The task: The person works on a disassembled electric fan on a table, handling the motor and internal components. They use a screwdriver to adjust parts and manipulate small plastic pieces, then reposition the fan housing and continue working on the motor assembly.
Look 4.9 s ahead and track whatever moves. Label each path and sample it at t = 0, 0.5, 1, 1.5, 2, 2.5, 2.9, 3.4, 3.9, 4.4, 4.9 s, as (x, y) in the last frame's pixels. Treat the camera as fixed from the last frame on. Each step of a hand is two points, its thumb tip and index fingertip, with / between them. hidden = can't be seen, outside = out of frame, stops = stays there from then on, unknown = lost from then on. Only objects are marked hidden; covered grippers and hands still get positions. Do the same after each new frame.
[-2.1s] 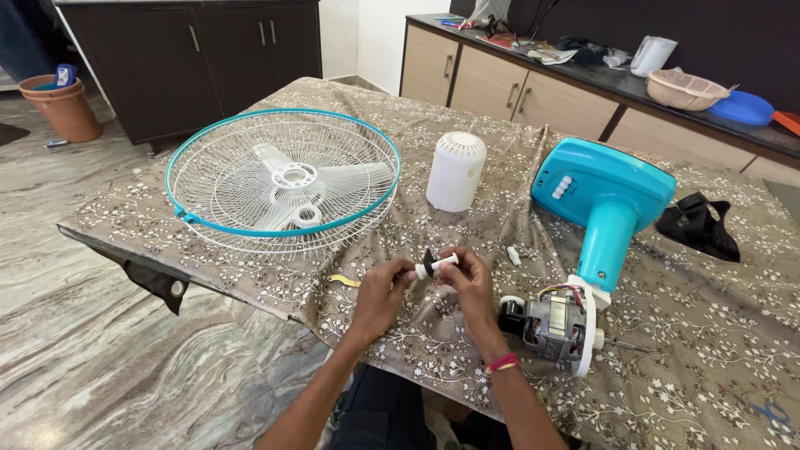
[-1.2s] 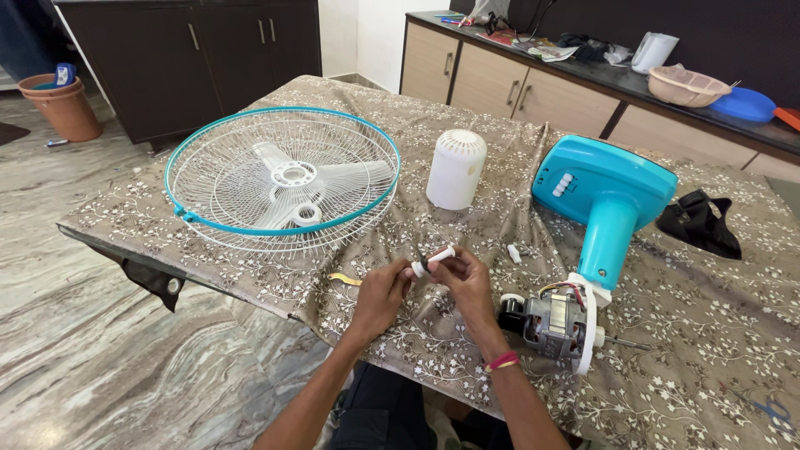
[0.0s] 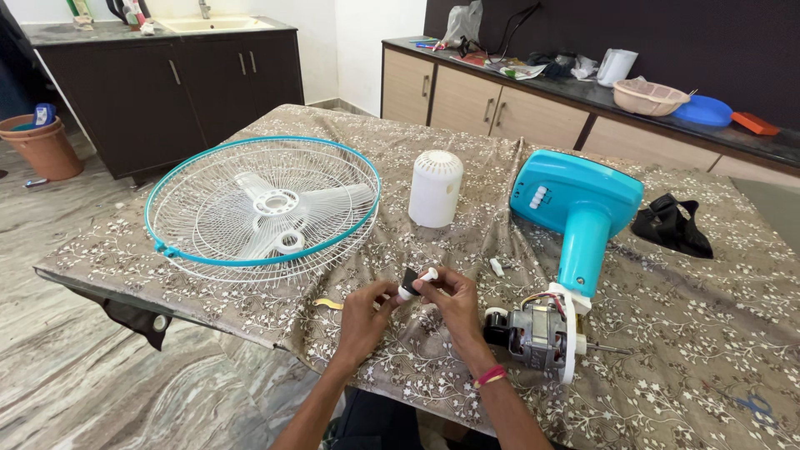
white oscillation gear shaft with black cover: (411, 283) (413, 284) (411, 285) (408, 286) (403, 292) (395, 291) (406, 294) (407, 293) (411, 290) (411, 301) (412, 289)
left hand: (401, 300)/(401, 292) (396, 290)/(395, 288) (397, 293)/(395, 284) (391, 284)/(387, 295) (387, 285)/(387, 288) (389, 275)/(407, 269) (400, 268)/(427, 277) (406, 262)/(415, 280) (402, 257)/(422, 265) (399, 257)/(408, 278) (389, 252)/(405, 266)
right hand: (416, 284)/(419, 277) (419, 284)/(417, 273) (422, 280)/(422, 277) (418, 285)/(419, 276) (412, 295)/(414, 289) (402, 298)/(401, 294) (416, 297)/(398, 304) (411, 305)/(399, 287) (416, 296)/(408, 302) (407, 308)/(407, 317) (412, 296)/(405, 307)

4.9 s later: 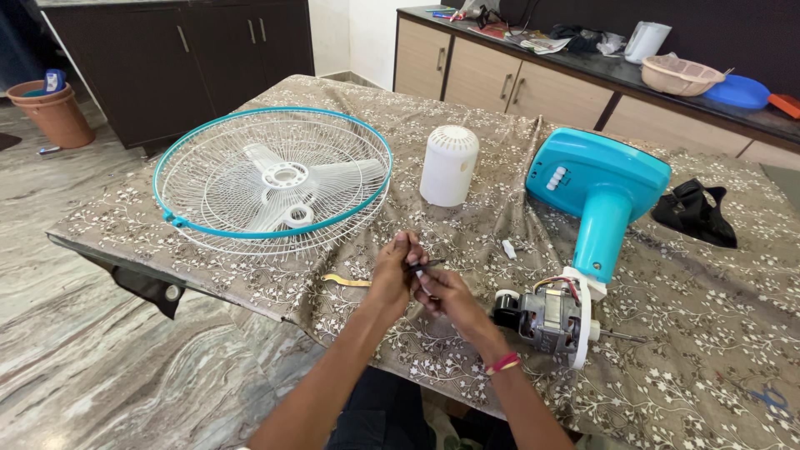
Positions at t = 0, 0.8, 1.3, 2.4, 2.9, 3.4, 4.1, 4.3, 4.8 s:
white oscillation gear shaft with black cover: (422, 267) (425, 267) (454, 280) (456, 301) (451, 296) (458, 302) (446, 295) (451, 299) (471, 303)
teal fan stand with exposed motor: (601, 233) (601, 233) (601, 233) (599, 232) (599, 231) (592, 228) (595, 214) (597, 216) (589, 221)
left hand: (401, 229)/(416, 244) (403, 241)/(420, 258) (438, 274)/(433, 251) (447, 296)/(462, 287) (444, 293)/(454, 284) (454, 300)/(464, 287) (437, 293)/(449, 280) (439, 298)/(448, 272) (465, 294)/(478, 289)
right hand: (422, 275)/(414, 286) (421, 278)/(419, 294) (455, 290)/(453, 284) (517, 333)/(524, 284) (511, 313)/(516, 287) (545, 277)/(553, 256) (576, 242)/(581, 228) (573, 251)/(580, 237) (557, 264)/(567, 250)

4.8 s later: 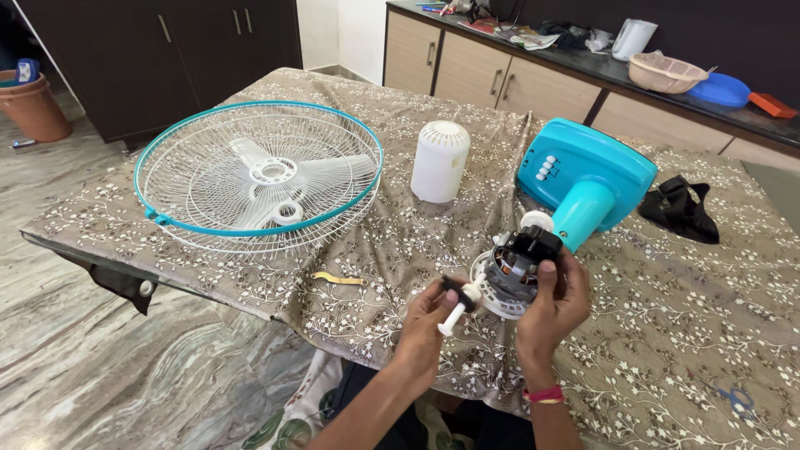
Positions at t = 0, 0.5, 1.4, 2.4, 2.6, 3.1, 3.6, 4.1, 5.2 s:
white oscillation gear shaft with black cover: (461, 299) (520, 273) (523, 266) (529, 269) (527, 268) (537, 265) (544, 261) stops
left hand: (455, 289)/(469, 284) (506, 271)/(506, 266) (514, 263)/(509, 252) (517, 270)/(511, 252) (520, 264)/(512, 248) (523, 266)/(507, 251) (529, 259)/(524, 231) (519, 256)/(524, 221) (529, 261)/(543, 225)
right hand: (546, 259)/(557, 245) (542, 258)/(553, 241) (544, 277)/(556, 252) (542, 277)/(559, 253) (544, 275)/(559, 252) (554, 269)/(560, 254) stops

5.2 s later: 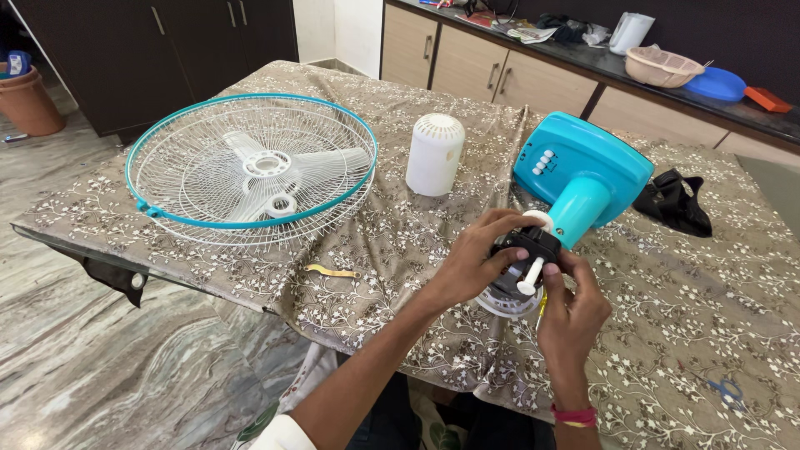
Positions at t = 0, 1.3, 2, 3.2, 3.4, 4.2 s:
left hand: (522, 255)/(536, 219) (529, 255)/(529, 224) (541, 260)/(542, 228) (529, 256)/(532, 227) stops
right hand: (549, 261)/(554, 251) (497, 292)/(559, 226) (526, 292)/(555, 227) (513, 287)/(549, 223) (517, 287)/(547, 226) (523, 292)/(538, 222)

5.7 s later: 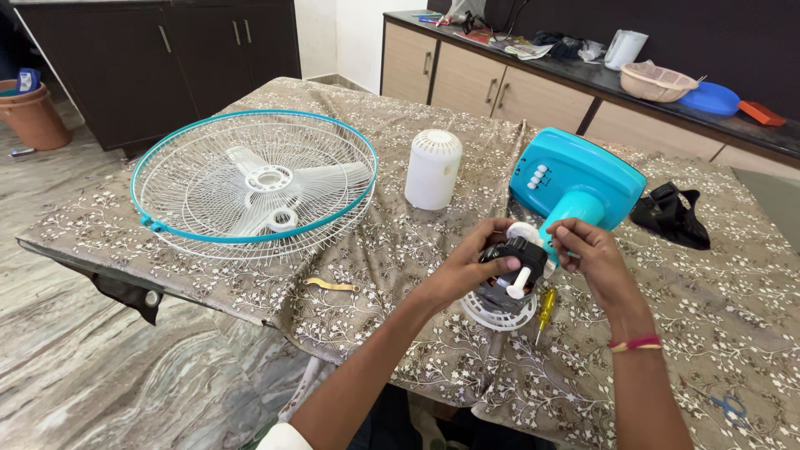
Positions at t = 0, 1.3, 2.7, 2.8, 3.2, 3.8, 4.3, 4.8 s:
white oscillation gear shaft with black cover: (526, 265) (505, 255) (515, 262) stops
small metal screw: hidden hidden hidden hidden hidden (471, 271) (486, 265) (498, 253)
left hand: (518, 263)/(515, 224) (497, 253)/(497, 222) (333, 259)/(339, 257) (337, 254)/(342, 254) (388, 261)/(391, 259) (468, 270)/(472, 262) (482, 267)/(482, 257) (494, 256)/(492, 245)
right hand: (559, 228)/(548, 233) (513, 270)/(522, 234) (526, 270)/(537, 244) stops

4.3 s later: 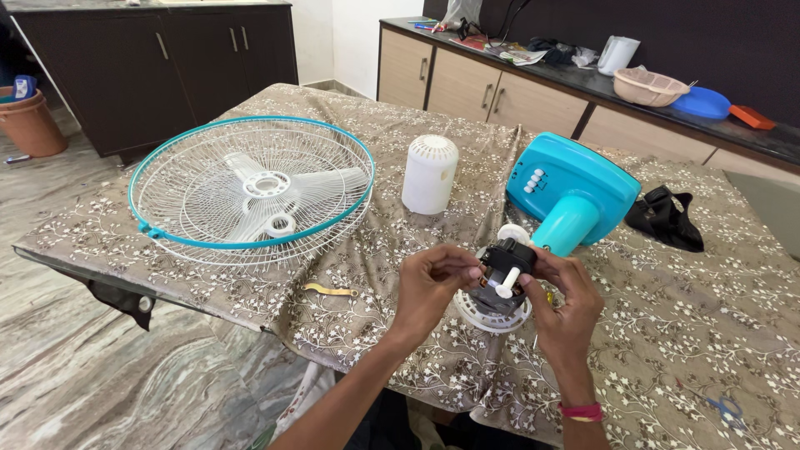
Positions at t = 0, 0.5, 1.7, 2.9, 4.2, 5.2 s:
small metal screw: (482, 270) (494, 257) (498, 247) (495, 245) stops
left hand: (478, 272)/(478, 262) (490, 261)/(488, 250) (495, 257)/(491, 250) (488, 250)/(494, 235) (490, 252)/(487, 244) (487, 248)/(487, 236)

